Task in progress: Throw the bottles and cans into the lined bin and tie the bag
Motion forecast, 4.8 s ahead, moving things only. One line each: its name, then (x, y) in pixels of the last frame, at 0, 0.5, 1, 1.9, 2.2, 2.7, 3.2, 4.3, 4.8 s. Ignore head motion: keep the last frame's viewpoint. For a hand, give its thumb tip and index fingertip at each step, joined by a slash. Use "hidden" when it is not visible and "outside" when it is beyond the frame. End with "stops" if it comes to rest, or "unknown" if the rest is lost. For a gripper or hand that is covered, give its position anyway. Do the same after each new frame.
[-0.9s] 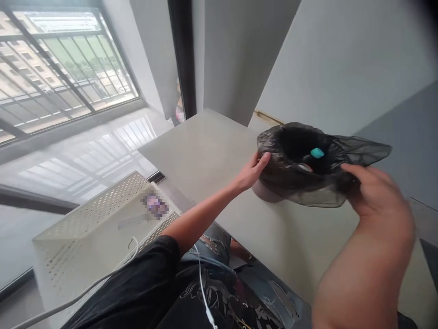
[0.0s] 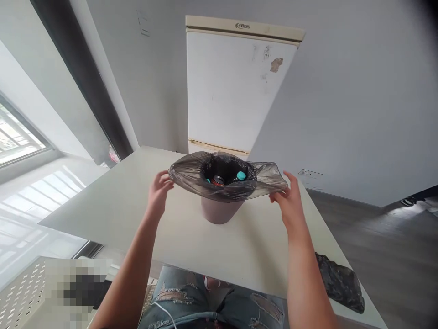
black plastic bin liner: (224, 178) (227, 175) (223, 178) (230, 174) (229, 176) (227, 177) (234, 179) (228, 181) (227, 181)
left hand: (174, 178)/(169, 172) (184, 153)/(175, 157) unknown
right hand: (273, 187)/(284, 174) (278, 164)/(278, 163) (262, 188)/(263, 172) (245, 153)/(244, 154) (233, 156)/(241, 152) (232, 170)/(241, 166) unknown

